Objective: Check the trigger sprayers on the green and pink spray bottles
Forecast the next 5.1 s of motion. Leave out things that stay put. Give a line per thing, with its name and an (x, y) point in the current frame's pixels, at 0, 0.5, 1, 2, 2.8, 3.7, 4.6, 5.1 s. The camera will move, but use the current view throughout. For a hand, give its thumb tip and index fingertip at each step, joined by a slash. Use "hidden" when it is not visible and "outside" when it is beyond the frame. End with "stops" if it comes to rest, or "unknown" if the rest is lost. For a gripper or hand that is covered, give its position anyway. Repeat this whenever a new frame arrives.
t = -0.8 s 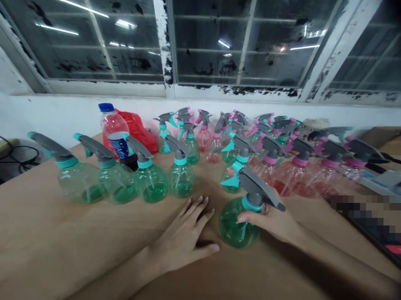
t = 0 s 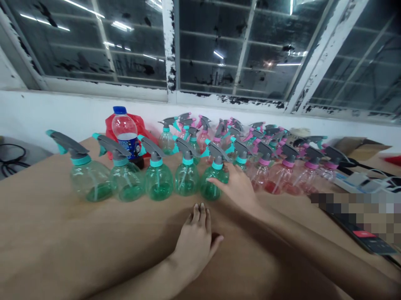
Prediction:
green spray bottle: (214, 178) (212, 172) stops
green spray bottle: (239, 167) (239, 167) (239, 167) (276, 221) (300, 211) (264, 188) (264, 184) (263, 184)
left hand: (217, 237)/(207, 211) (215, 236)/(207, 212) (213, 229)/(207, 211) (260, 248)/(249, 201) (235, 248)/(235, 205) (235, 248)/(232, 206) unknown
right hand: (209, 178)/(220, 166) (208, 173)/(218, 159) (242, 169)/(250, 162) (258, 227)/(260, 205) (270, 199)/(263, 191) (248, 181)/(239, 170) stops

